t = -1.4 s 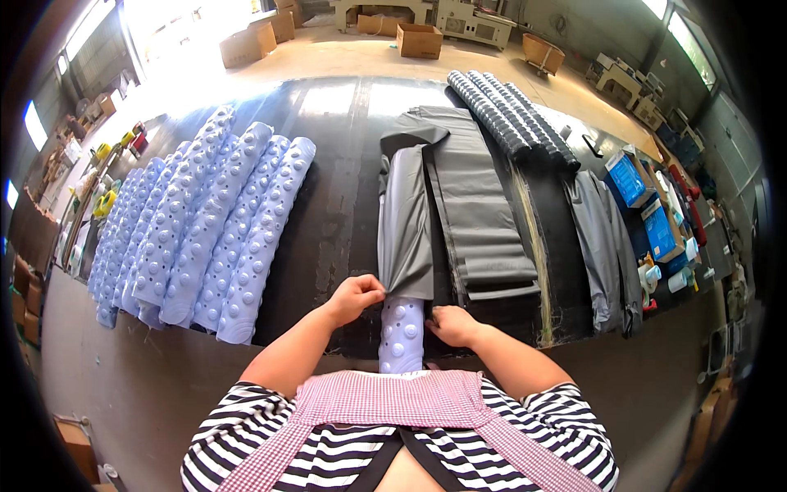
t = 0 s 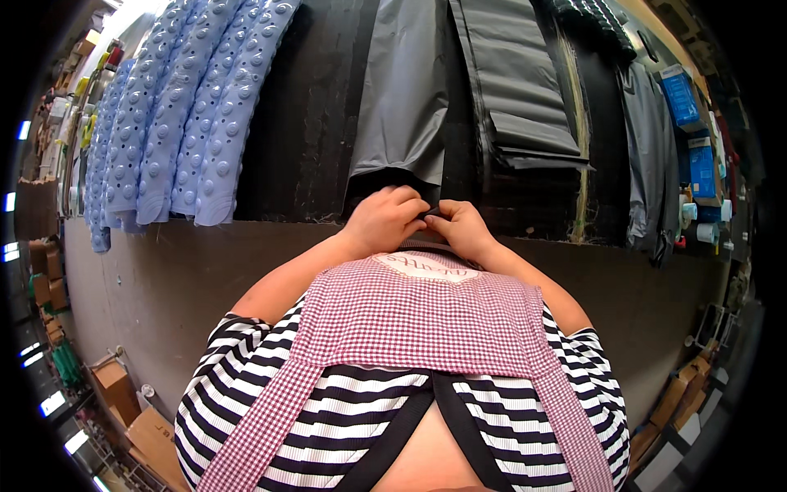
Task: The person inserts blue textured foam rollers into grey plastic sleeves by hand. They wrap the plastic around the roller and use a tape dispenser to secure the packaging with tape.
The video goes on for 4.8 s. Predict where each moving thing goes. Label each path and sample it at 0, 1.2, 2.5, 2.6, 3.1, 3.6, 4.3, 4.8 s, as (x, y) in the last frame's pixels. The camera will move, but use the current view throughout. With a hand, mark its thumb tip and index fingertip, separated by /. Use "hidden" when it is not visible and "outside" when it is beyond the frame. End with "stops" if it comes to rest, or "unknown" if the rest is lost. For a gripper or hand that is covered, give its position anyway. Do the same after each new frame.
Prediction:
grey plastic sleeve: (403, 92) (407, 54) (398, 62) (399, 60) (399, 61) (426, 62) (626, 114) (622, 140)
blue textured roller: (240, 98) (240, 98) (240, 98) (240, 98) (240, 98) (240, 98) (240, 98) (250, 84)
left hand: (420, 223)/(423, 209) (368, 151)/(374, 145) (357, 131)/(342, 134) (352, 122)/(339, 125) (370, 134)/(354, 118) (397, 114)/(387, 94) (549, 90)/(533, 63) (253, 144)/(221, 113)
right hand: (428, 218)/(426, 223) (444, 173)/(440, 169) (413, 115)/(450, 76) (401, 114)/(440, 71) (391, 121)/(438, 80) (425, 124)/(463, 87) (635, 218)/(659, 179) (621, 217)/(645, 188)

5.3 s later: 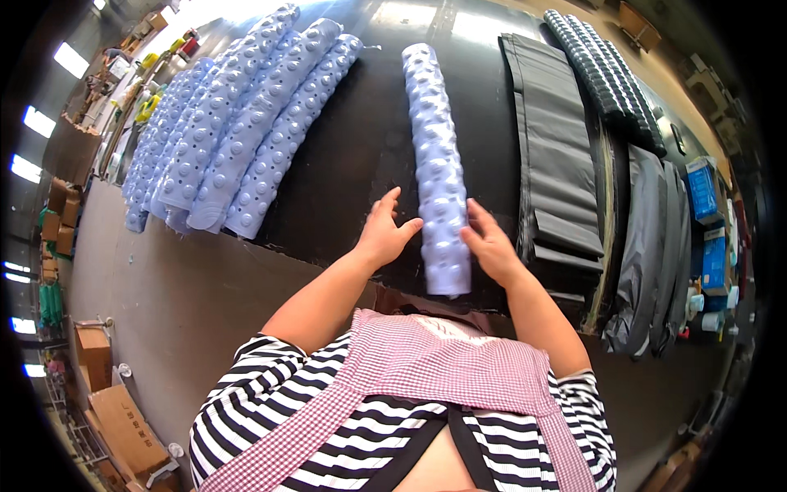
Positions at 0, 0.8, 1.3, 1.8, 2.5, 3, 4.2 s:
blue textured roller: (438, 166) (442, 172) (443, 167) (492, 214) (592, 269) (587, 278) (561, 308)
left hand: (421, 223)/(393, 190) (429, 237)/(423, 208) (433, 239)/(423, 207) (469, 294)/(479, 286) (544, 239)/(551, 225) (548, 282)/(553, 264) (549, 217)/(556, 216)
right hand: (461, 232)/(476, 204) (464, 228)/(464, 206) (445, 185)/(469, 176) (506, 283)/(511, 248) (562, 364)/(595, 333) (556, 389)/(584, 356) (533, 422)/(556, 395)

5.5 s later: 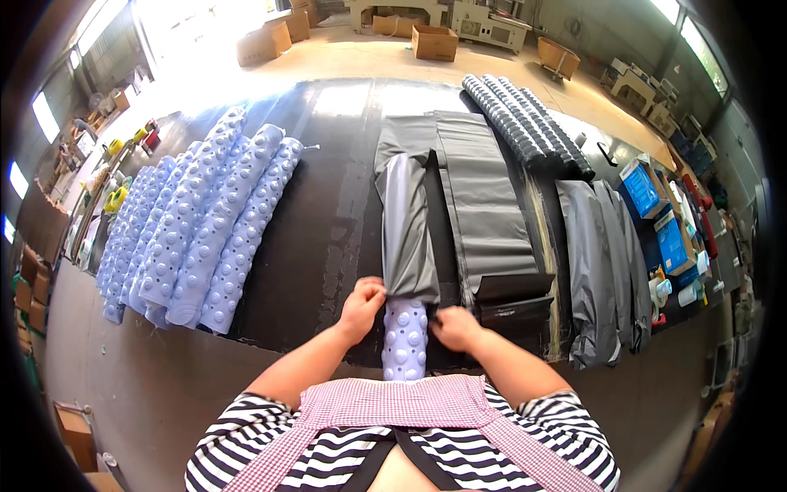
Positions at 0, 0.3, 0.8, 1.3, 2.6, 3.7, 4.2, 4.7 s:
grey plastic sleeve: (407, 221) (410, 244) (405, 229) (400, 260) (403, 229) (411, 211) (504, 241) (570, 259)
left hand: (383, 297)/(384, 298) (394, 356)/(394, 356) (377, 333)/(357, 298) (414, 361)/(416, 351) (368, 311)/(370, 300) (392, 276)/(379, 246) (504, 236)/(508, 235) (371, 287)/(366, 270)
right hand: (431, 327)/(438, 326) (427, 373)/(433, 371) (427, 339)/(426, 345) (420, 363)/(420, 366) (428, 320)/(418, 310) (392, 267)/(434, 245) (527, 339)/(550, 286) (576, 329)/(597, 296)

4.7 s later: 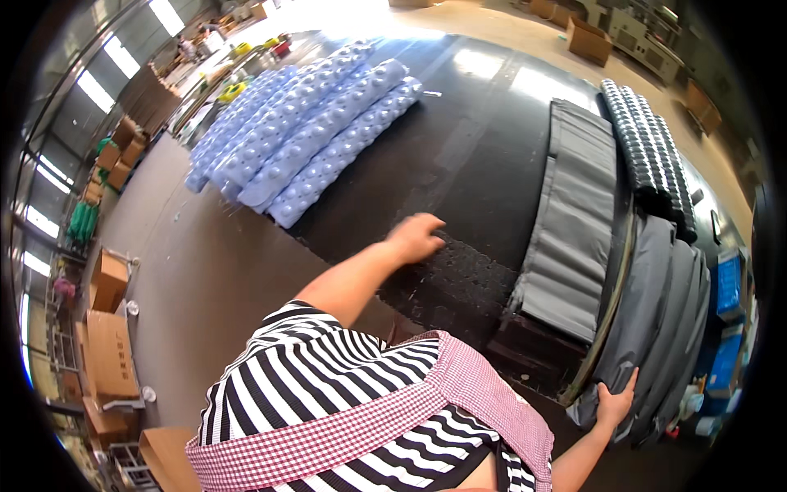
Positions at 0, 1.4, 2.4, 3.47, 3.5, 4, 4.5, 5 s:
blue textured roller: (283, 111) (386, 181) (436, 220) (449, 313) (449, 310) (565, 393) (547, 381) (542, 385)
grey plastic sleeve: hidden hidden hidden hidden hidden (574, 223) (584, 218) (594, 230)
blue textured roller: (317, 129) (317, 129) (317, 129) (378, 166) stops
left hand: (439, 242)/(442, 224) (377, 275)/(384, 220) (401, 304)/(424, 275) (377, 262)/(385, 235) (383, 265)/(392, 238) (545, 316)/(554, 310) (556, 297)/(554, 294) (563, 290)/(567, 288)
right hand: (604, 389)/(640, 367) (400, 227)/(411, 225) (459, 269)/(453, 264) (447, 416)/(435, 392) (448, 415)/(435, 386) (499, 485)/(506, 437) (490, 465)/(512, 436) (486, 461)/(524, 442)

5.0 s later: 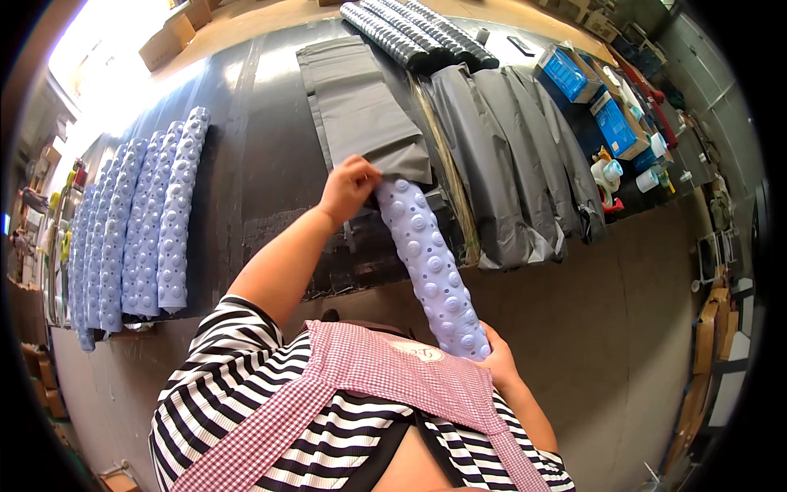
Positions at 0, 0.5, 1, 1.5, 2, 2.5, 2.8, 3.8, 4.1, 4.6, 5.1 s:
blue textured roller: (430, 264) (322, 193) (294, 201) (294, 201) hidden hidden hidden hidden hidden hidden hidden
grey plastic sleeve: (366, 117) (315, 44) (285, 59) (290, 153) (279, 186) (271, 186) (262, 210) (262, 213) (258, 216) (254, 197) (248, 189)
left hand: (377, 180)/(379, 177) (265, 67)/(271, 61) (239, 100)/(244, 95) (292, 238)/(290, 237) (300, 295)/(300, 297) (283, 280)/(268, 263) (266, 304)/(269, 310) (270, 332)/(271, 335) (225, 361)/(222, 353) (255, 271)/(254, 266) (256, 293)/(255, 287)
right hand: (456, 361)/(474, 320) (330, 249)/(350, 201) (291, 83)/(296, 62) (343, 245)/(342, 240) (333, 298)/(334, 298) (321, 290)/(328, 298) (321, 314)/(328, 319) (337, 316)/(337, 317) (326, 264)/(311, 257) (307, 257)/(307, 255) (307, 279)/(304, 276)

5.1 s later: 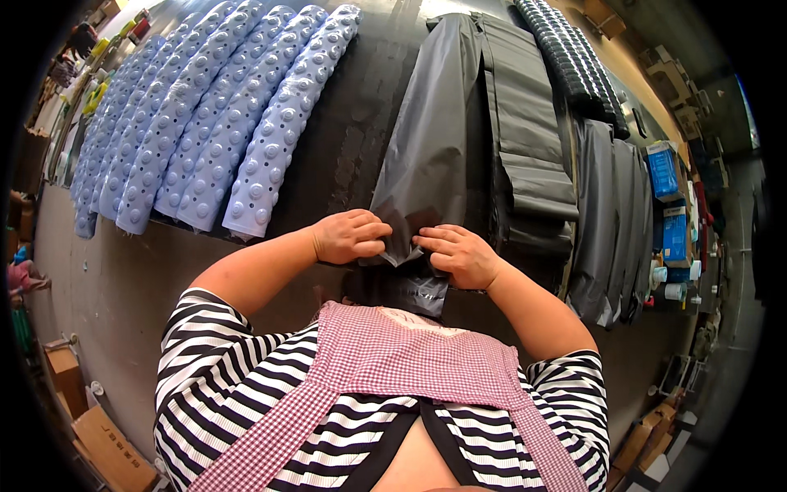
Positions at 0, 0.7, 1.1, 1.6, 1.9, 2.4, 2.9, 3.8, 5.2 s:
grey plastic sleeve: (427, 141) (442, 124) (449, 118) (455, 121) (510, 158) (590, 207) (590, 216) (588, 202) (588, 202)
stack of flat grey plastic sleeves: (526, 121) (526, 121) (526, 121) (526, 121) (526, 121) (523, 114) (532, 134) (511, 132) (378, 95)
left hand: (369, 252)/(372, 246) (384, 190)/(367, 211) (402, 189)/(419, 186) (395, 131)/(391, 129) (489, 136)/(488, 133) (529, 175)/(516, 146) (487, 203)/(513, 210) (514, 174)/(497, 179) (240, 167)/(245, 160)
right hand: (442, 265)/(440, 261) (457, 207)/(449, 219) (456, 197)/(476, 172) (427, 187)/(466, 159) (501, 258)/(535, 205) (566, 283)/(595, 254) (586, 279)/(600, 253) (527, 191)/(550, 175) (382, 245)/(368, 204)

